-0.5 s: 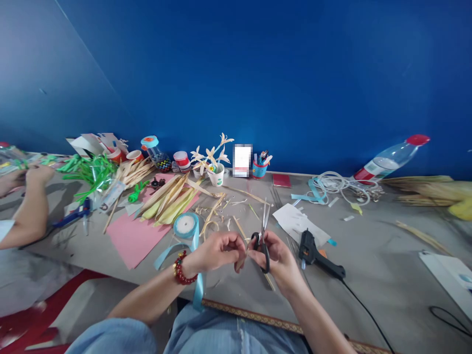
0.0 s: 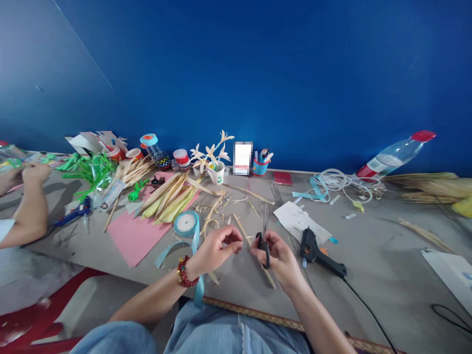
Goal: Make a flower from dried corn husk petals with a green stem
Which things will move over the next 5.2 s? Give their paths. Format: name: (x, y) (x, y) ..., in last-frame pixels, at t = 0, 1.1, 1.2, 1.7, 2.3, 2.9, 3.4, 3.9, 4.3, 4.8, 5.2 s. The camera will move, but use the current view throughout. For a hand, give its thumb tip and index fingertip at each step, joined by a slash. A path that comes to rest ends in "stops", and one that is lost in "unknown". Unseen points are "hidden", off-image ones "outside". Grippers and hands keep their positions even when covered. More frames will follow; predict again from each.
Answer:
black-handled scissors: (263, 240) (253, 245) (253, 247) (263, 247) (254, 263) (255, 264) (256, 265) (256, 265) (255, 260) (253, 268) (252, 267)
narrow corn husk petal: (247, 246) (236, 260) (240, 261) (244, 246) (242, 241) (242, 239) (243, 239) (243, 241) (240, 237) (239, 234) (238, 233)
left hand: (243, 244)/(242, 245) (230, 251)/(233, 257) (232, 253)/(235, 259) (239, 248)/(239, 247) (240, 240)/(238, 246) (240, 239)/(239, 243) (240, 240)/(238, 244) (241, 241)/(239, 245) (239, 233)/(236, 241) (236, 230)/(234, 236) (235, 230)/(234, 236)
right hand: (251, 250)/(260, 245) (244, 258)/(243, 253) (245, 263)/(245, 256) (242, 257)/(255, 249) (253, 276)/(259, 275) (254, 276)/(259, 274) (255, 276)/(259, 274) (254, 275)/(262, 275) (258, 271)/(257, 272) (253, 279)/(253, 280) (251, 278)/(254, 277)

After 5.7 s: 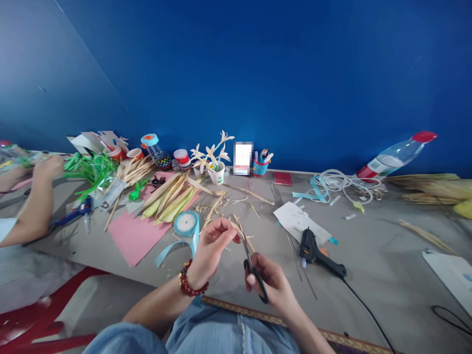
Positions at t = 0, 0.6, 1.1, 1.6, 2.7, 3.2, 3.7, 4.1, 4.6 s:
black-handled scissors: (250, 265) (250, 267) (262, 260) (267, 246) (275, 239) (271, 241) stops
narrow corn husk petal: (237, 231) (238, 231) (240, 236) (246, 244) (242, 218) (247, 213) stops
left hand: (235, 229)/(233, 235) (235, 230)/(234, 235) (237, 232)/(235, 237) (242, 238)/(243, 246) (245, 214)/(242, 217) (249, 205)/(244, 208) (229, 231)/(231, 233) (229, 231)/(234, 235) (221, 221)/(225, 218)
right hand: (246, 277)/(253, 276) (247, 277)/(254, 278) (253, 266)/(259, 266) (250, 251)/(259, 246) (263, 245)/(270, 242) (262, 243)/(269, 244) (262, 243)/(269, 244) (261, 246)/(268, 246) (259, 247)/(265, 247)

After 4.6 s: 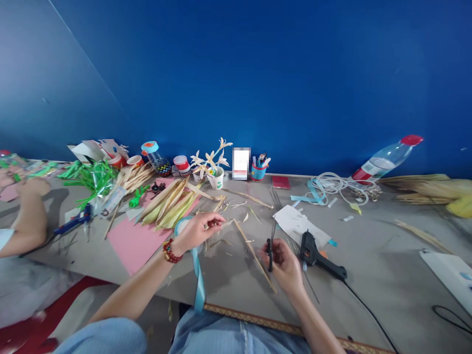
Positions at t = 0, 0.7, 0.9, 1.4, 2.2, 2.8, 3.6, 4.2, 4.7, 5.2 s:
black-handled scissors: (271, 248) (267, 242) (272, 241) (271, 241) (266, 248) (263, 250) (264, 251) (262, 252) (263, 250) (255, 266)
wider pale corn husk piece: (225, 224) (249, 245) (250, 248) (227, 226) (230, 236) (243, 242) (241, 235) (242, 241) (241, 242) (233, 225)
left hand: (222, 226)/(225, 223) (246, 252)/(243, 249) (246, 255)/(245, 248) (219, 234)/(219, 237) (222, 233)/(229, 236) (230, 237)/(236, 248) (244, 243)/(239, 243) (242, 243)/(239, 248) (241, 244)/(236, 246) (233, 231)/(229, 234)
right hand: (260, 251)/(266, 251) (249, 250)/(258, 242) (255, 246)/(264, 242) (256, 244)/(262, 244) (252, 253)/(258, 252) (244, 256)/(254, 249) (246, 258)/(254, 251) (246, 260)/(254, 252) (247, 257)/(256, 250) (253, 274)/(252, 272)

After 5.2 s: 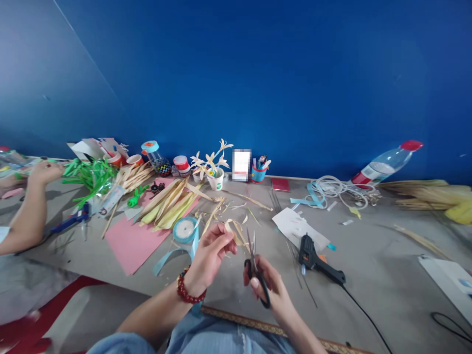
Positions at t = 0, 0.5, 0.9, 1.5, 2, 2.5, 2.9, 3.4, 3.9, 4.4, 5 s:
black-handled scissors: (254, 269) (250, 273) (250, 272) (251, 271) (265, 264) (258, 278) (257, 274) (255, 273) stops
wider pale corn husk piece: (232, 227) (236, 232) (236, 231) (235, 230) (237, 233) (241, 234) (245, 238) (245, 239) stops
left hand: (232, 233)/(227, 236) (237, 235)/(232, 239) (238, 236)/(233, 240) (237, 235)/(233, 240) (240, 240)/(238, 244) (240, 245)/(240, 250) (241, 249)/(243, 254) (244, 250)/(244, 253) (244, 250)/(243, 255) (244, 250)/(243, 254) (242, 250)/(239, 255)
right hand: (251, 277)/(250, 275) (248, 283)/(245, 280) (247, 281)/(249, 281) (247, 281)/(254, 282) (263, 276)/(258, 272) (256, 287)/(259, 288) (255, 281)/(256, 283) (254, 280)/(256, 282) (252, 281)/(256, 282) stops

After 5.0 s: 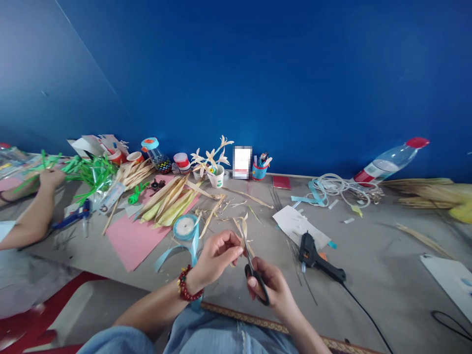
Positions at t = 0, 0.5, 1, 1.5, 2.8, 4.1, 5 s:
black-handled scissors: (252, 270) (254, 264) (258, 250) (269, 259) (252, 271) stops
wider pale corn husk piece: (244, 240) (235, 246) (242, 256) (239, 250) (241, 241) stops
right hand: (249, 279)/(256, 281) (249, 272)/(259, 275) (245, 261)/(253, 252) (250, 257)/(258, 253) (250, 282)/(256, 281) stops

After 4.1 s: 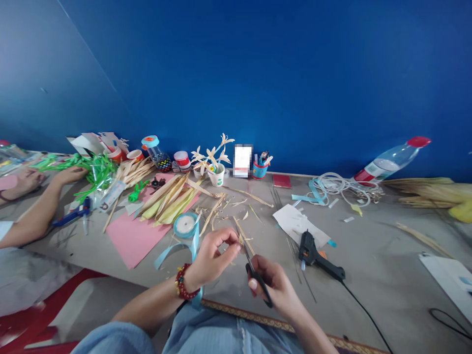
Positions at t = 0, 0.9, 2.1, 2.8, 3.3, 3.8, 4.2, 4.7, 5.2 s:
black-handled scissors: (252, 270) (253, 271) (265, 251) (266, 252) (258, 272) (255, 275) (254, 272) (272, 253) (272, 245)
wider pale corn husk piece: (240, 241) (241, 242) (244, 252) (245, 252) (238, 241) (238, 241) (239, 241) (241, 240) (244, 251)
left hand: (238, 244)/(237, 253) (238, 244)/(236, 253) (241, 249)/(237, 259) (245, 250)/(241, 256) (236, 241)/(232, 242) (238, 241)/(232, 244) (239, 241)/(234, 243) (238, 241)/(234, 243) (238, 247)/(244, 248)
right hand: (248, 282)/(257, 281) (250, 279)/(259, 281) (251, 258)/(256, 252) (246, 263)/(255, 253) (261, 287)/(254, 278) (257, 291)/(252, 283) (257, 289)/(253, 282) (255, 258)/(256, 251) (252, 248)/(258, 242)

